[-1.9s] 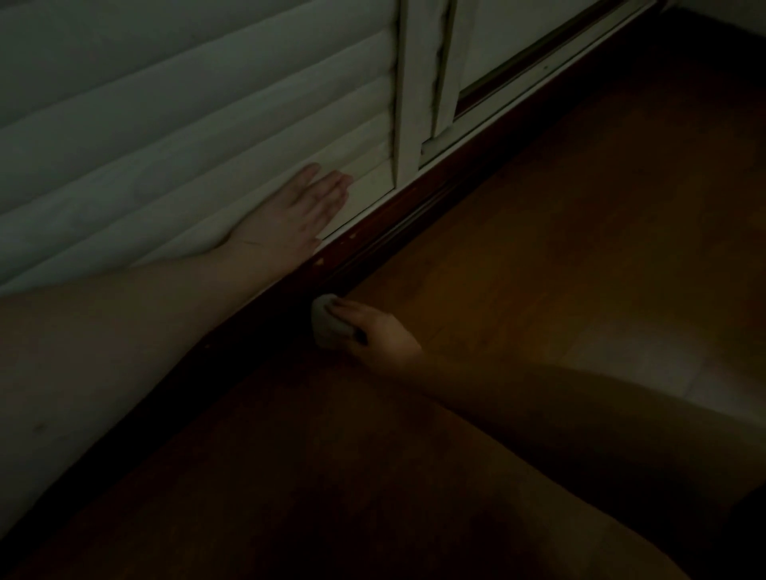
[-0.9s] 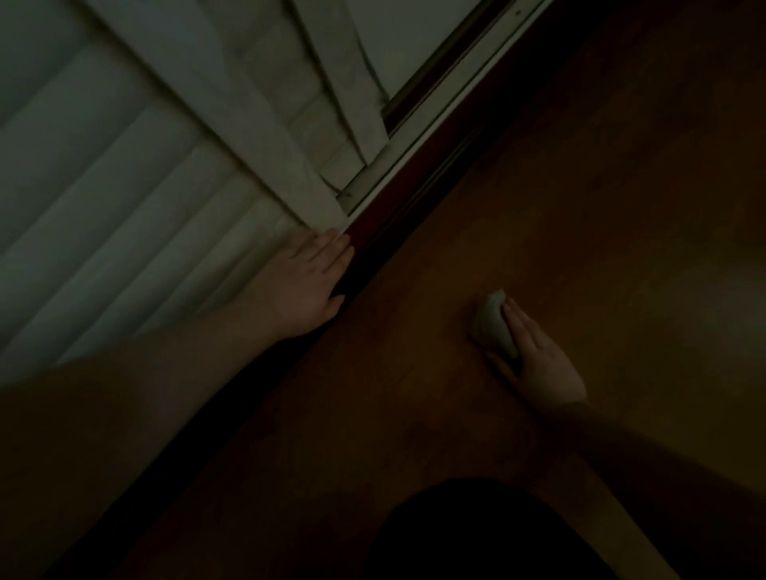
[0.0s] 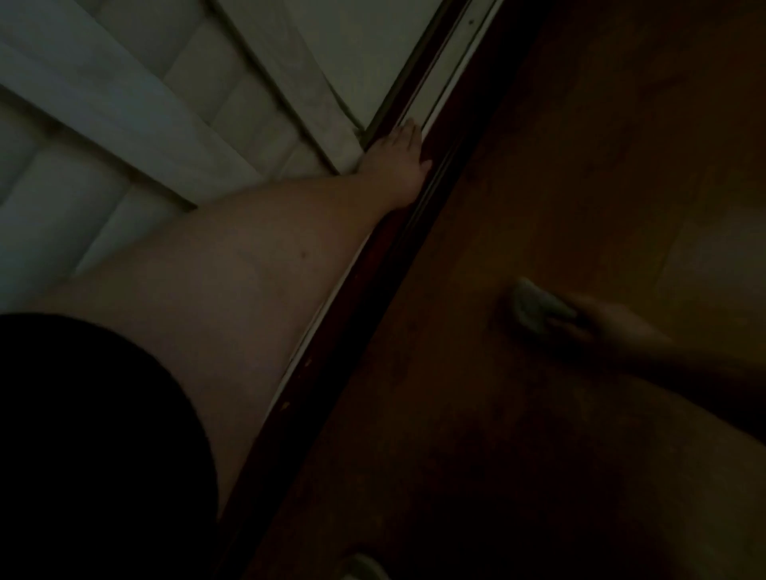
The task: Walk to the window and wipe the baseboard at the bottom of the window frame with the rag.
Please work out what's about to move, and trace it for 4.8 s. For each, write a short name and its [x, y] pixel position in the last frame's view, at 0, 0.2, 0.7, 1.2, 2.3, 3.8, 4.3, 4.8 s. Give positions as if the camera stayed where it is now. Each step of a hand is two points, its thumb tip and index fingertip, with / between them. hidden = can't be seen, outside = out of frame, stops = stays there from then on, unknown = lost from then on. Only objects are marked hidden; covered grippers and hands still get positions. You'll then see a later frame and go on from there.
folded gray rag: hidden hidden [514, 265] [453, 211] [391, 341] [389, 339] [520, 233] [498, 69]
left hand: [422, 160]/[408, 126] [411, 160]/[405, 121] [409, 170]/[405, 158] [412, 163]/[411, 134] [413, 163]/[410, 136] [412, 166]/[408, 139] [429, 123]/[425, 90] [429, 124]/[427, 91]

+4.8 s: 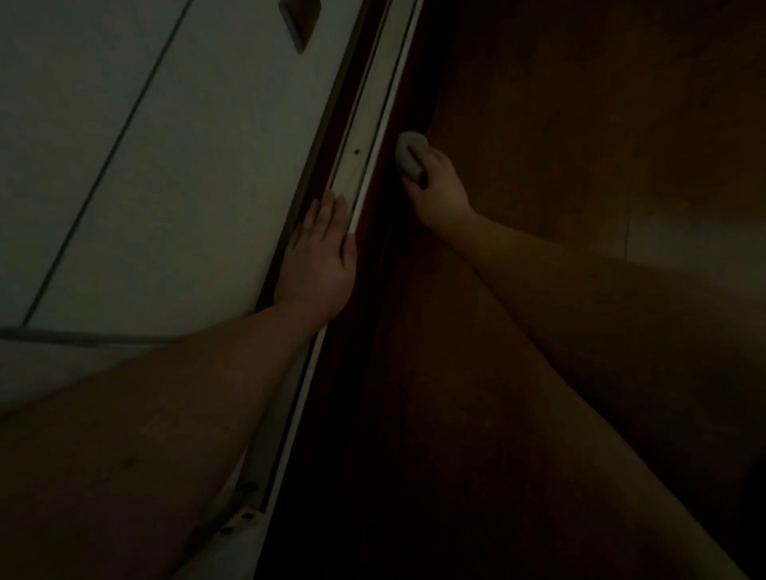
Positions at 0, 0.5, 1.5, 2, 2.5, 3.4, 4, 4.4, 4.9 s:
folded gray rag: [412, 155] [390, 275] [430, 204] [417, 205] [379, 357] [424, 190] [381, 377] [433, 389] [499, 285]
left hand: [348, 234]/[337, 194] [352, 231]/[342, 193] [353, 233]/[343, 196] [353, 232]/[343, 194] [354, 234]/[343, 196] [355, 234]/[344, 195] [361, 234]/[342, 196] [369, 242]/[343, 201] [357, 294]/[338, 253]
right hand: [410, 179]/[418, 143] [381, 301]/[386, 268] [432, 215]/[446, 189] [410, 221]/[427, 195] [368, 379]/[388, 347] [421, 213]/[430, 180] [379, 403]/[385, 357] [425, 410]/[430, 368] [493, 304]/[500, 265]

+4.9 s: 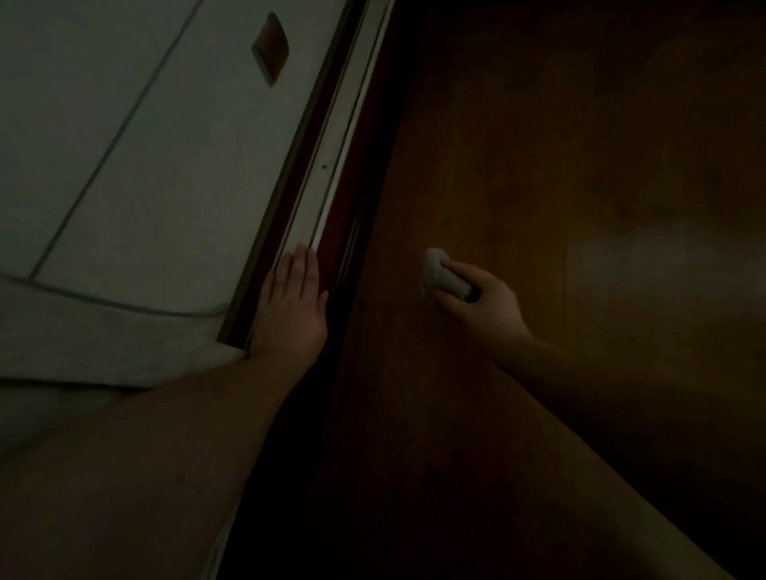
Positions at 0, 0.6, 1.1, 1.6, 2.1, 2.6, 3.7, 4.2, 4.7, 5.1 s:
folded gray rag: [444, 276] outside hidden hidden hidden hidden [467, 46] [423, 69] [420, 47] [402, 104]
left hand: [322, 289]/[304, 254] [362, 278]/[355, 217] unknown
right hand: [439, 292]/[445, 259] outside unknown

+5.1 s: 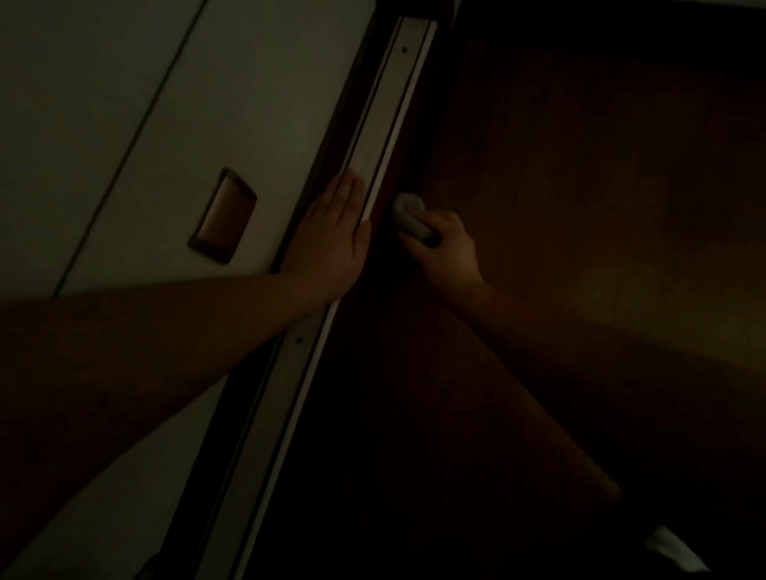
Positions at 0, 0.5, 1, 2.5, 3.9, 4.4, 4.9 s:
folded gray rag: [413, 218] [374, 375] [457, 236] [385, 333] [473, 61] [485, 29] [458, 91]
left hand: [366, 220]/[356, 180] [375, 231]/[362, 189] [396, 144]/[380, 105] [389, 139]/[380, 107] [393, 151]/[386, 116] stops
right hand: [401, 237]/[408, 214] [376, 390]/[374, 368] [454, 251]/[464, 228] [380, 351]/[388, 321] [473, 74]/[483, 48] [481, 37]/[490, 24] [456, 105]/[464, 82]

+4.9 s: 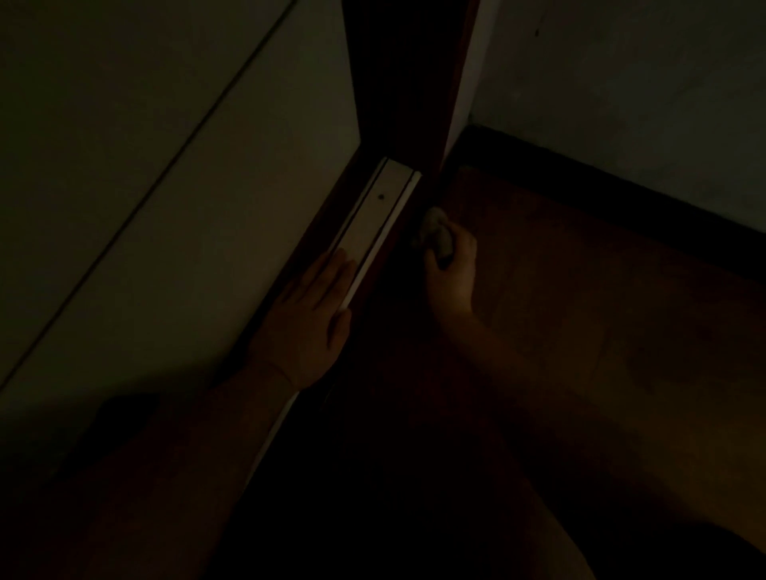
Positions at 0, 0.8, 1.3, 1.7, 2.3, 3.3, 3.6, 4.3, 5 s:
folded gray rag: [434, 234] [529, 162] [550, 185] [478, 164] [633, 229] [656, 255] [640, 295] [662, 311] [709, 337]
left hand: [346, 309]/[348, 265] [347, 308]/[347, 262] [348, 308]/[346, 262] [348, 308]/[349, 264] [350, 310]/[345, 262] [358, 322]/[352, 268] [376, 350]/[390, 311] [395, 366]/[418, 324] [567, 356]/[562, 304]
right hand: [429, 250]/[443, 225] [525, 176]/[541, 158] [541, 202]/[563, 187] [477, 177]/[486, 160] [633, 236]/[644, 224] [650, 267]/[669, 249] [626, 308]/[653, 277] [645, 319]/[678, 296] [699, 349]/[738, 330]

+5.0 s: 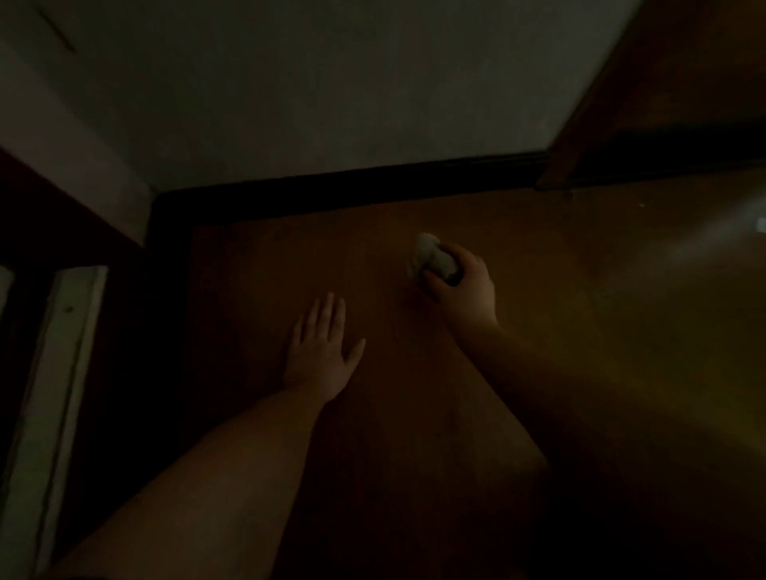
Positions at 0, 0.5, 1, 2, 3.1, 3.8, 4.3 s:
folded gray rag: [431, 259] [387, 233] [393, 199] [361, 182] [311, 176] [557, 156] [480, 174]
right hand: [429, 272]/[445, 243] [385, 248]/[400, 223] [396, 209]/[403, 190] [360, 189]/[373, 178] [310, 185]/[327, 171] [554, 163]/[572, 150] [463, 183]/[487, 173]

